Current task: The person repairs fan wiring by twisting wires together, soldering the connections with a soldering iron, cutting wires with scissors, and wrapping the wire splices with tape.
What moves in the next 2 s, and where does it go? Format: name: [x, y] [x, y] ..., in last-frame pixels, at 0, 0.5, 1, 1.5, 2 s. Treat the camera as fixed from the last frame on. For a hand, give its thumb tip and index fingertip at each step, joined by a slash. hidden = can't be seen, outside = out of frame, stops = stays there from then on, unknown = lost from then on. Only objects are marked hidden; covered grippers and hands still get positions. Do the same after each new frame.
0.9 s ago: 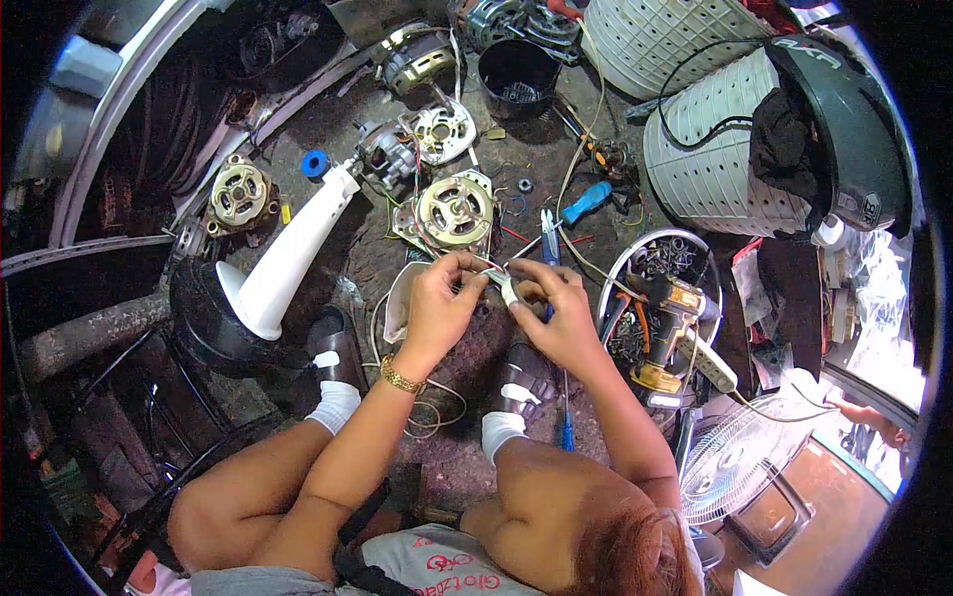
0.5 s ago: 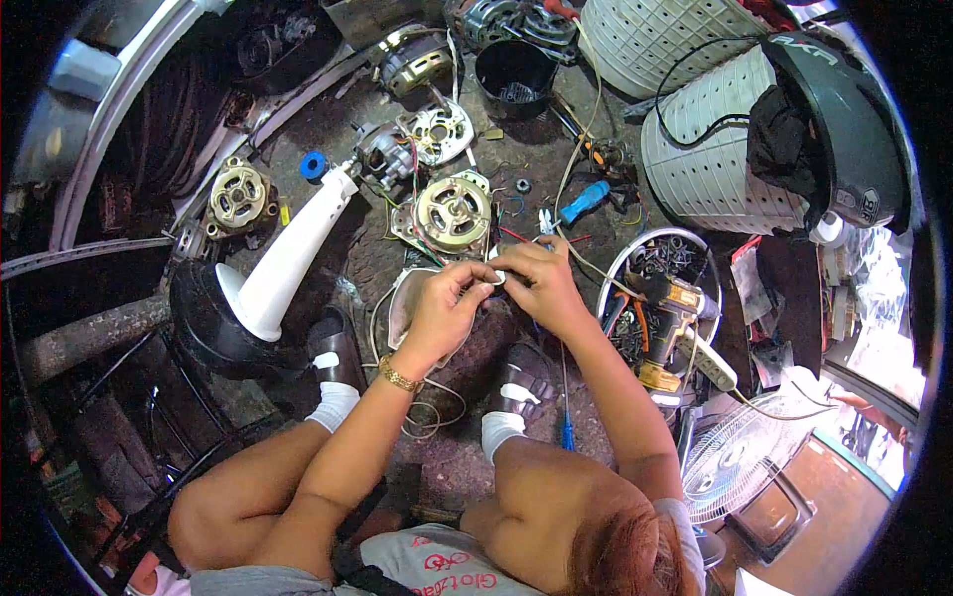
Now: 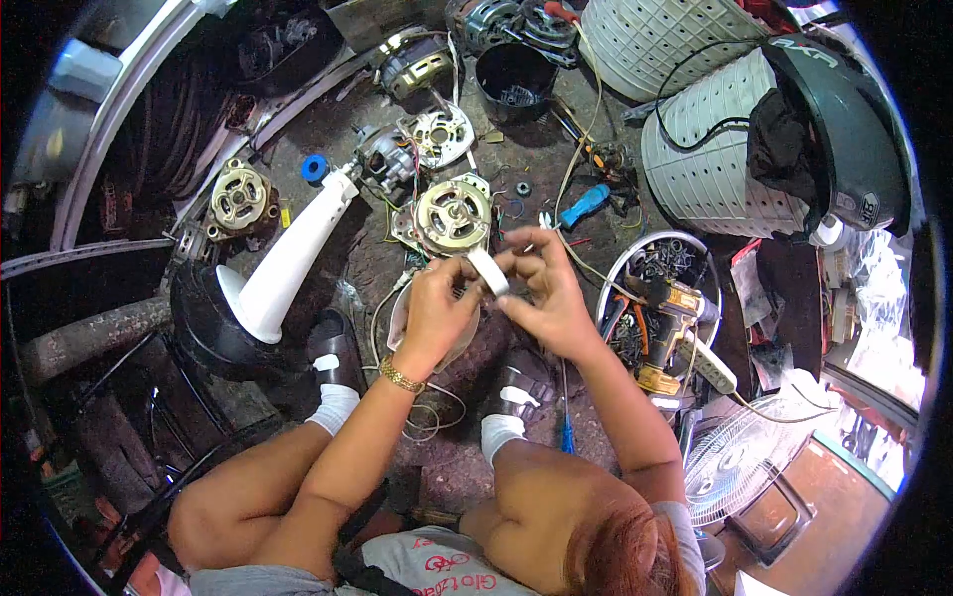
white tape roll: [488, 271] [503, 261] [502, 283] [505, 246] [515, 303]
spliced fan wires: [475, 279] [489, 287] [482, 271] [493, 291] [488, 277]
right hand: [503, 301]/[510, 235] [527, 297]/[518, 230] [518, 319]/[541, 219] [516, 279]/[552, 203] [502, 309]/[504, 284]

